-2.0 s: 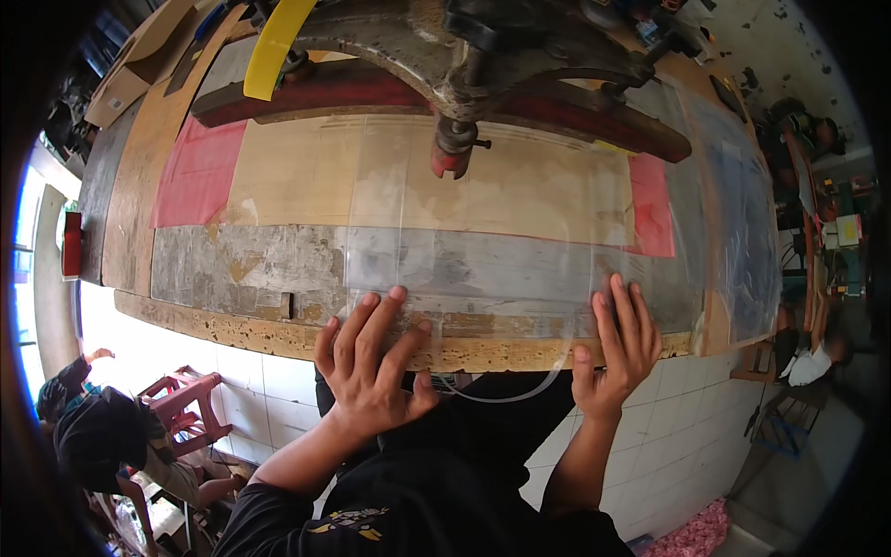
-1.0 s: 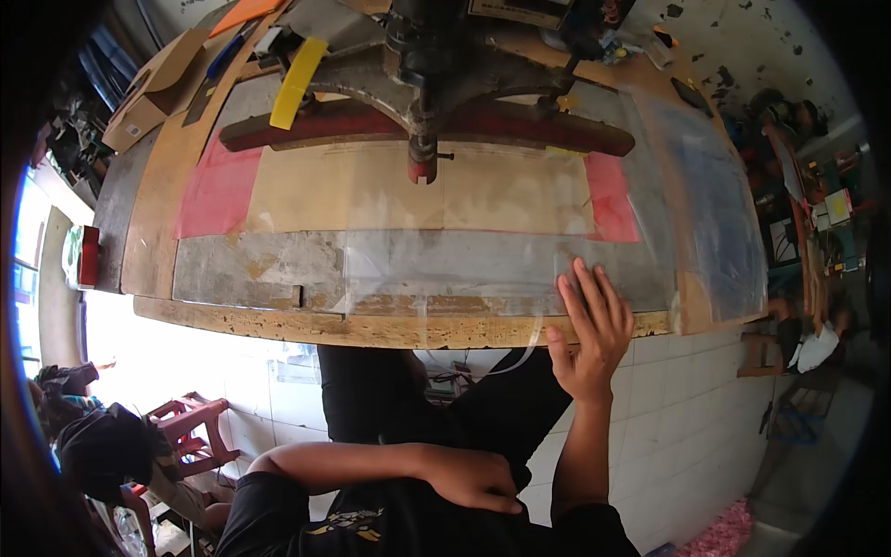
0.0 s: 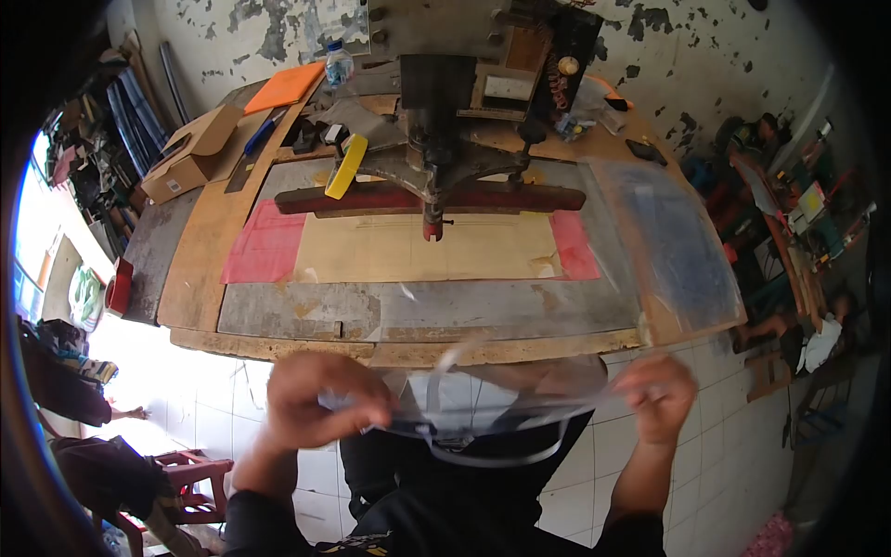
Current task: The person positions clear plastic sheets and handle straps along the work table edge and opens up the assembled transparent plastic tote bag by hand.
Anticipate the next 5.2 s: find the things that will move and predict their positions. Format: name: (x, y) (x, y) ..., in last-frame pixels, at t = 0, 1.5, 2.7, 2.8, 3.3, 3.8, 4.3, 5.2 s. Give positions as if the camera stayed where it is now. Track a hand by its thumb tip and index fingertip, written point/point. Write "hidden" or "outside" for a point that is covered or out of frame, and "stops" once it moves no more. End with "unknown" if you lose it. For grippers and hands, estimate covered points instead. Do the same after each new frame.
transparent plastic tote bag with handles: (487, 383) (488, 121) (488, 136) (490, 138) (485, 139) (489, 139) (493, 136) (506, 136)
left hand: (387, 414)/(371, 396) (344, 25)/outside (348, 48)/(344, 5) (349, 51)/(345, 8) (344, 52)/(341, 15) (344, 56)/(343, 15) (350, 45)/(344, 5) (342, 57)/(349, 8)
right hand: (622, 394)/(625, 381) (661, 54)/(663, 36) (661, 69)/(668, 54) (661, 71)/(666, 55) (656, 77)/(665, 59) (659, 78)/(666, 59) (659, 73)/(664, 55) (692, 106)/(698, 84)

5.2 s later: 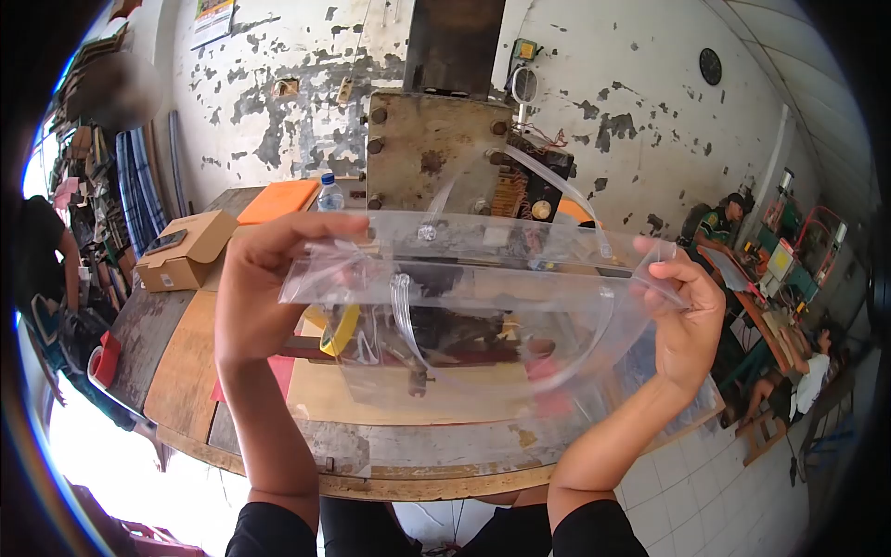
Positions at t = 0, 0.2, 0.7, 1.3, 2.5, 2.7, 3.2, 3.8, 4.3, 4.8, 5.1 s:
transparent plastic tote bag with handles: (484, 315) (487, 301) (494, 335) (464, 339) (466, 326) (467, 326) (461, 318) (464, 330) (458, 312) (457, 317) (453, 307)
left hand: (351, 272)/(356, 221) (348, 240)/(349, 194) (376, 296)/(361, 252) (337, 214)/(347, 226) (356, 250)/(362, 198) (355, 252)/(363, 200) (348, 237)/(356, 194) (338, 228)/(334, 218) (325, 256)/(309, 212) (335, 276)/(329, 225) (338, 273)/(342, 231)
right hand: (643, 292)/(651, 268) (655, 279)/(674, 246) (699, 295)/(703, 279) (643, 246)/(630, 249) (622, 241)/(625, 213) (619, 243)/(621, 217) (614, 250)/(621, 216) (623, 249)/(621, 247) (647, 268)/(659, 261) (643, 272)/(649, 260) (627, 282)/(641, 279)

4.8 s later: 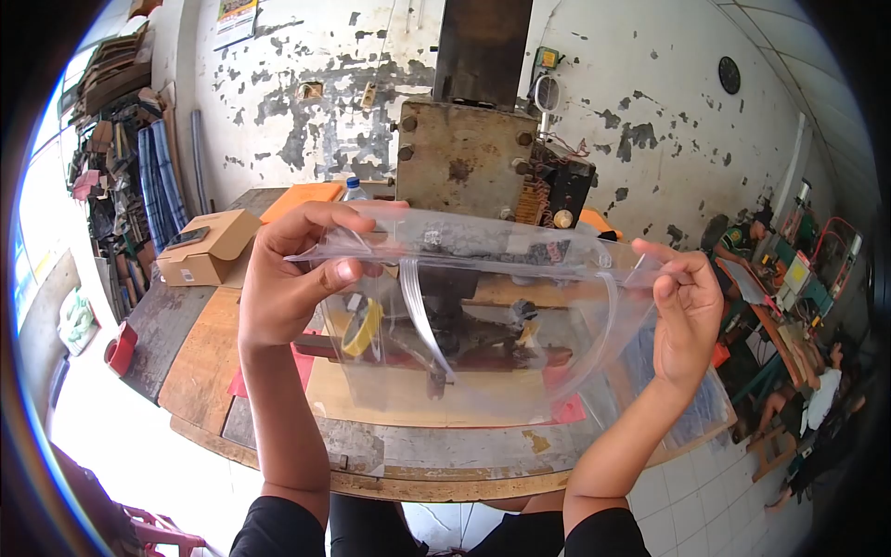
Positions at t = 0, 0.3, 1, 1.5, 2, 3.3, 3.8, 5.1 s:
transparent plastic tote bag with handles: (480, 320) (477, 311) (465, 302) (473, 303) (472, 302) (433, 307) stops
left hand: (365, 277)/(361, 229) (367, 274)/(374, 235) (360, 255)/(368, 191) (365, 253)/(372, 227) (363, 254)/(394, 218) (350, 235)/(368, 189) (345, 235)/(363, 182) (346, 241)/(366, 178)
right hand: (659, 282)/(665, 271) (644, 292)/(656, 289) (619, 272)/(630, 261) (624, 262)/(633, 252) (627, 262)/(636, 245) (603, 260)/(612, 240) stops

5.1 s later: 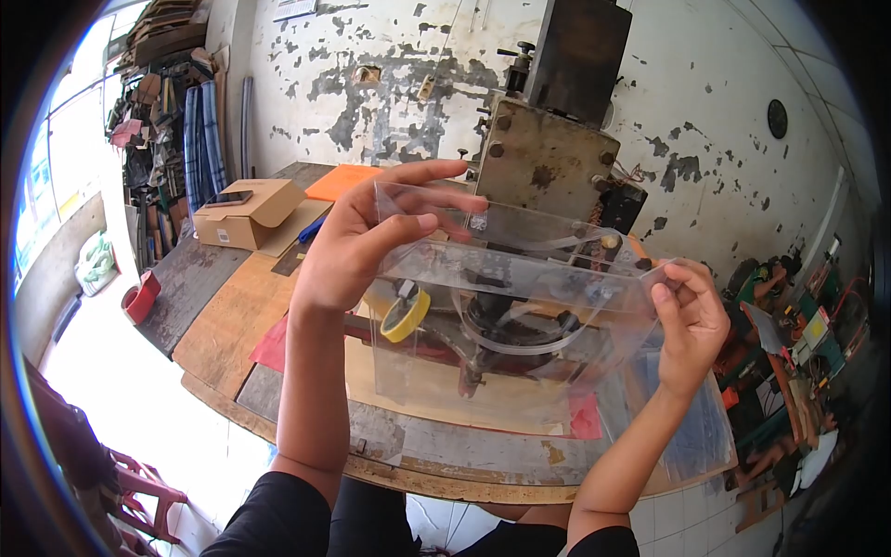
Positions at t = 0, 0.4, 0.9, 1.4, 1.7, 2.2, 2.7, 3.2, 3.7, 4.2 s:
transparent plastic tote bag with handles: (501, 306) (502, 307) (501, 308) (499, 311) (500, 311) (512, 315) (515, 318) (517, 323) (510, 326) (510, 328)
left hand: (435, 226)/(458, 167) (437, 226)/(460, 168) (438, 222)/(460, 172) (438, 212)/(460, 182) (435, 208)/(454, 191) (441, 210)/(458, 200) (451, 213)/(467, 206) (459, 218)/(467, 209) (457, 229)/(472, 216) (455, 233)/(479, 215)
right hand: (657, 290)/(667, 268) (660, 289)/(670, 269) (660, 289)/(669, 268) (658, 289)/(667, 268) (657, 291)/(674, 261) (644, 304)/(654, 250) (645, 283)/(656, 247) (649, 284)/(656, 247) (648, 287)/(653, 255) (651, 291)/(648, 264)

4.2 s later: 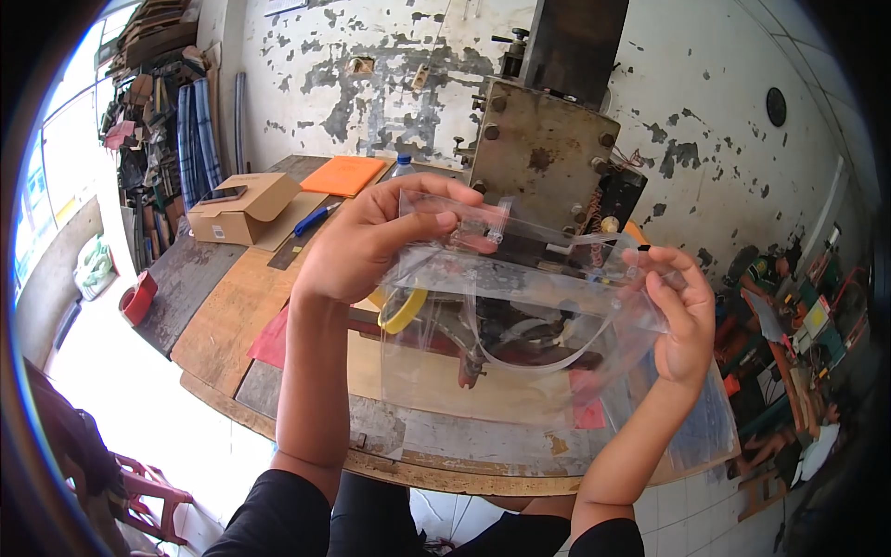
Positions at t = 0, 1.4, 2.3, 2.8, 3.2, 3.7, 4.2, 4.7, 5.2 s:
transparent plastic tote bag with handles: (510, 317) (510, 326) (512, 329) (526, 318) (525, 311) (530, 318) (516, 320) stops
left hand: (450, 219)/(474, 200) (445, 220)/(444, 200) (393, 151)/(461, 175) (455, 244)/(450, 172) (454, 239)/(447, 168) (454, 241)/(457, 184) (451, 213)/(446, 163) (438, 202)/(441, 179) (447, 205)/(439, 183)
right hand: (655, 277)/(651, 249) (687, 264)/(664, 237) (668, 271)/(662, 264) (663, 263)/(662, 268) (663, 272)/(666, 247) (687, 272)/(671, 256) (669, 257)/(676, 240) (662, 258)/(671, 236) (667, 258)/(667, 236)

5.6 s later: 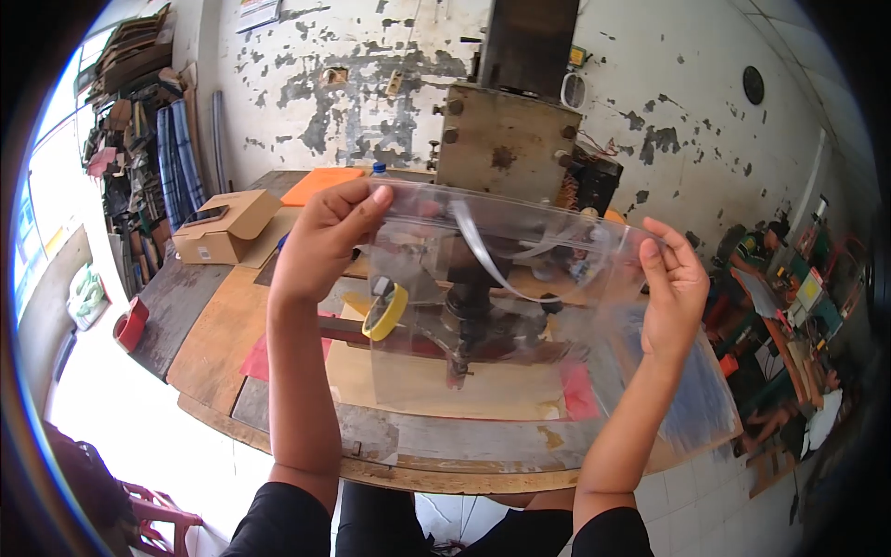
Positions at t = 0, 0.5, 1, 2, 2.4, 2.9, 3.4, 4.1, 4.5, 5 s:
transparent plastic tote bag with handles: (494, 313) (494, 314) (493, 315) (492, 312) (485, 317) (493, 347) (489, 361) (484, 362) (496, 356) (485, 331)
left hand: (389, 190)/(413, 193) (415, 198)/(424, 196) (439, 200)/(439, 180) (426, 187)/(430, 194) (403, 190)/(409, 194) (414, 278)/(413, 245) (423, 231)/(423, 180) (396, 219)/(405, 214) (389, 245)/(412, 215) (381, 211)/(387, 199)
right hand: (647, 240)/(646, 220) (657, 239)/(657, 220) (659, 238)/(658, 218) (654, 245)/(656, 223) (646, 260)/(649, 233) (653, 276)/(652, 256) (641, 287)/(639, 265) (639, 279)/(636, 263) (650, 267)/(648, 245) (642, 266)/(648, 232)

